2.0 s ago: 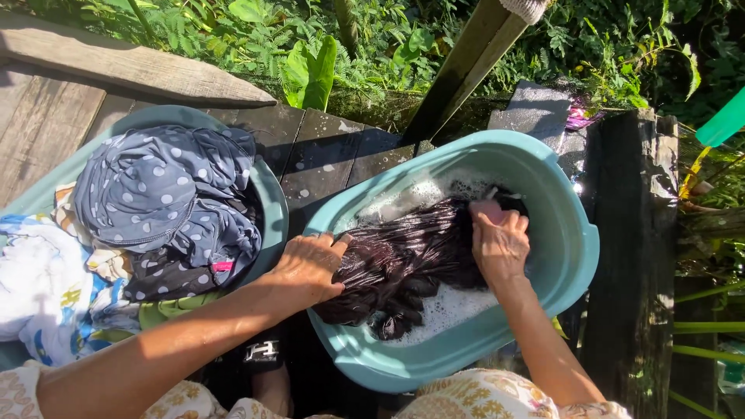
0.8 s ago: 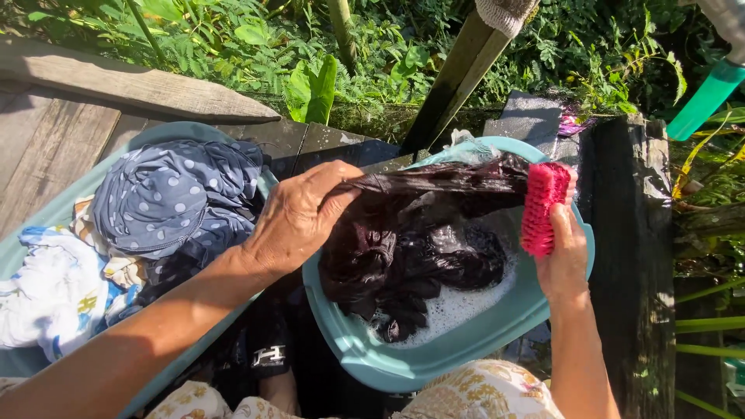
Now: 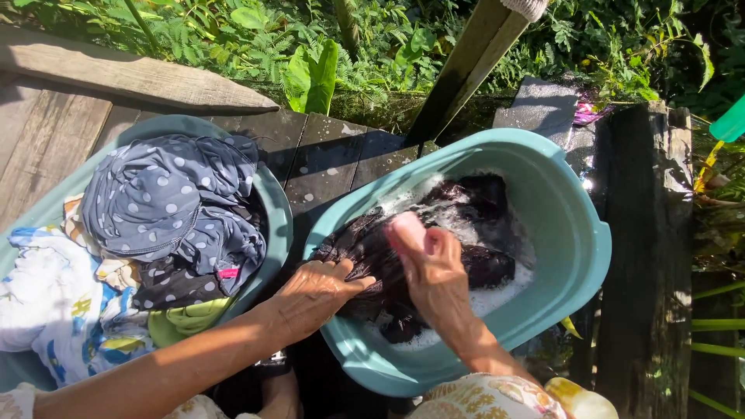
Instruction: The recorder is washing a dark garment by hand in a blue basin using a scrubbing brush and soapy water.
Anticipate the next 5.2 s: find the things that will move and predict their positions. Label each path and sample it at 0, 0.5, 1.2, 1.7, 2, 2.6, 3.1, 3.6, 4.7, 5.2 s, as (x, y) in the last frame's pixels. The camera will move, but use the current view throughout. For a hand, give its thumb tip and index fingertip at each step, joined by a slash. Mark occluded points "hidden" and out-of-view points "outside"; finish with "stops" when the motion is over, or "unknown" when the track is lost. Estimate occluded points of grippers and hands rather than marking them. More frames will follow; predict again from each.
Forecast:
pink scrubbing brush: (410, 233) (401, 236) (456, 211) (474, 219) (380, 257) (490, 273) (497, 261) (574, 254) (479, 218) (508, 239)
dark maroon garment: (390, 265) (392, 265) (400, 259) (402, 266) (434, 249) (407, 254) (407, 260) (411, 255) (416, 259) (409, 262)
left hand: (334, 296)/(367, 281) (334, 301)/(364, 286) (328, 302)/(360, 285) (337, 300)/(363, 287) (350, 296)/(361, 286) (409, 193)/(416, 161) (364, 276)/(377, 242) (331, 279)/(349, 241) (357, 269)/(366, 217) (343, 242)/(348, 236)
right hand: (413, 246)/(406, 222) (411, 250)/(404, 222) (442, 229)/(430, 212) (457, 234)/(448, 213) (401, 268)/(390, 241) (506, 259)/(492, 251) (518, 259)/(499, 250) (611, 248)/(593, 228) (500, 210)/(501, 197) (515, 232)/(505, 231)

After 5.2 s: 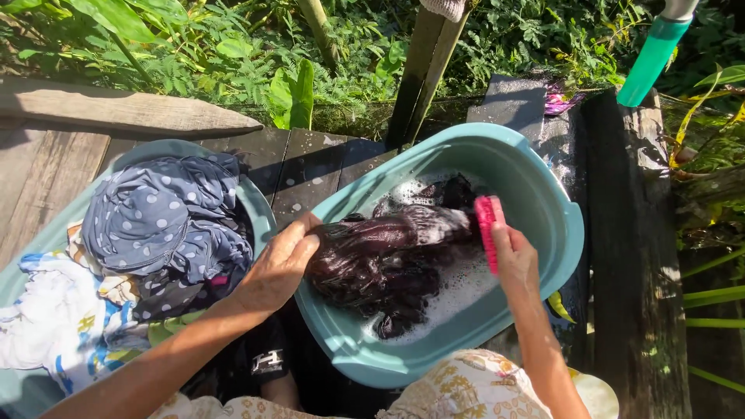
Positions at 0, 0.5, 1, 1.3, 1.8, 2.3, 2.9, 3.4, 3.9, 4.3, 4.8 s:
pink scrubbing brush: (490, 232) (352, 243) (358, 240) (467, 208) (466, 222) (459, 216) (488, 234) (501, 209) (399, 227) (351, 245) (357, 246)
dark maroon garment: (384, 256) (392, 239) (397, 239) (373, 261) (373, 260) (375, 263) (381, 257) (368, 249) (366, 260) (394, 242) (399, 241)
left hand: (318, 241)/(326, 236) (305, 246)/(305, 231) (320, 264)/(318, 245) (309, 260)/(320, 247) (309, 258)/(310, 251) (311, 261)/(316, 253) (316, 260)/(322, 250) (327, 236)/(341, 233) (314, 286)/(329, 262) (320, 273)/(316, 269) (328, 293)/(316, 268)
right hand: (494, 224)/(489, 225) (369, 256)/(358, 228) (380, 246)/(368, 222) (452, 226)/(443, 196) (446, 242)/(446, 220) (441, 232)/(433, 206) (483, 228)/(490, 210) (521, 199)/(501, 192) (403, 248)/(387, 224) (370, 255)/(357, 231) (372, 257)/(357, 233)

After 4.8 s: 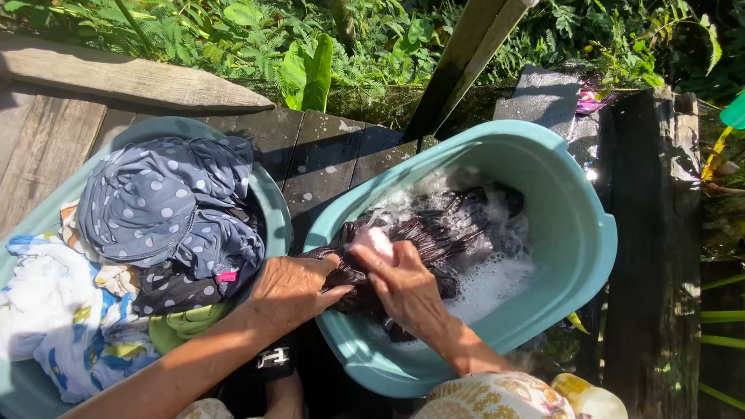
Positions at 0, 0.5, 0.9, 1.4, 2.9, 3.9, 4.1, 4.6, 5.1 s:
pink scrubbing brush: (376, 247) (393, 240) (481, 212) (487, 215) (402, 230) (392, 230) (488, 197) (489, 200) (483, 236)
dark maroon garment: (421, 244) (374, 268) (398, 263) (399, 267) (381, 261) (374, 262) (392, 261) stops
left hand: (344, 296)/(331, 267) (335, 291)/(331, 264) (333, 293)/(330, 266) (335, 295)/(328, 271) (340, 280)/(336, 243) (331, 285)/(327, 239) (327, 279)/(326, 244) (335, 287)/(331, 243) (332, 281)/(344, 261)
right hand: (390, 259)/(378, 233) (406, 253)/(392, 226) (464, 229)/(459, 206) (467, 231)/(463, 207) (409, 243)/(395, 218) (402, 238)/(394, 212) (471, 209)/(464, 181) (476, 216)/(473, 196) (497, 226)/(483, 224)

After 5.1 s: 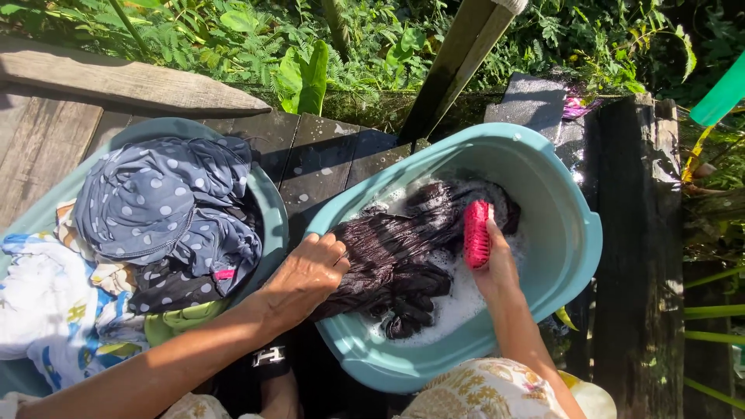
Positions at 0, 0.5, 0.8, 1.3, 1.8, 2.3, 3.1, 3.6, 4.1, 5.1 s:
pink scrubbing brush: (477, 233) (530, 209) (405, 232) (384, 241) (380, 246) (372, 241) (474, 213) (486, 237) (590, 214) (462, 211)
dark maroon garment: (393, 256) (384, 257) (374, 262) (363, 268) (365, 272) (359, 272) (388, 259) (406, 259) (430, 231) (416, 264)
left hand: (329, 277)/(341, 257) (343, 253)/(334, 240) (334, 263)/(322, 253) (323, 269)/(321, 261) (319, 259)/(319, 253) (322, 255)/(318, 251) (323, 250)/(321, 248) (427, 219)/(435, 208) (402, 273)/(381, 212) (387, 242)/(393, 216)
right hand: (491, 222)/(477, 221) (544, 203)/(526, 186) (408, 247)/(396, 222) (395, 259)/(381, 232) (398, 256)/(382, 235) (389, 257)/(374, 229) (468, 221)/(474, 200) (496, 243)/(464, 210) (573, 229)/(606, 178) (455, 224)/(476, 192)

